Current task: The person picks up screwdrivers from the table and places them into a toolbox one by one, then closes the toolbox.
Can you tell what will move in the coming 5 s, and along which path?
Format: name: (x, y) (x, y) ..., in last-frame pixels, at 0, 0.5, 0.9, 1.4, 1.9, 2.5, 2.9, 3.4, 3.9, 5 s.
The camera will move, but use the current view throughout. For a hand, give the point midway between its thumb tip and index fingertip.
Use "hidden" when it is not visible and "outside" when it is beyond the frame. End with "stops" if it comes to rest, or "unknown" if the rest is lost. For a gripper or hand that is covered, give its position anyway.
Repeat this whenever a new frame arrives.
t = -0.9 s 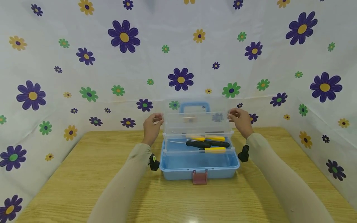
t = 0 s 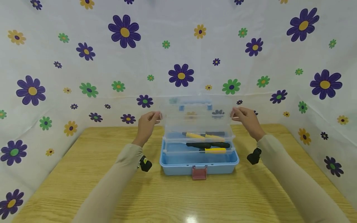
blue toolbox with clear lid: (199, 140) (199, 141) (199, 144) (199, 147) stops
left hand: (157, 114) (156, 117) (158, 121) (160, 130) (161, 138) (162, 146) (162, 149) (163, 150) (162, 150) (172, 145)
right hand: (223, 112) (224, 114) (225, 118) (224, 128) (224, 135) (224, 144) (224, 147) (224, 148) (224, 149) (196, 175)

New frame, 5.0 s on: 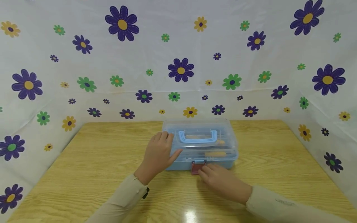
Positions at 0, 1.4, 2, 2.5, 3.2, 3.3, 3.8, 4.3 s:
right hand: (195, 171) (191, 174) (192, 159) (192, 154) (192, 158) stops

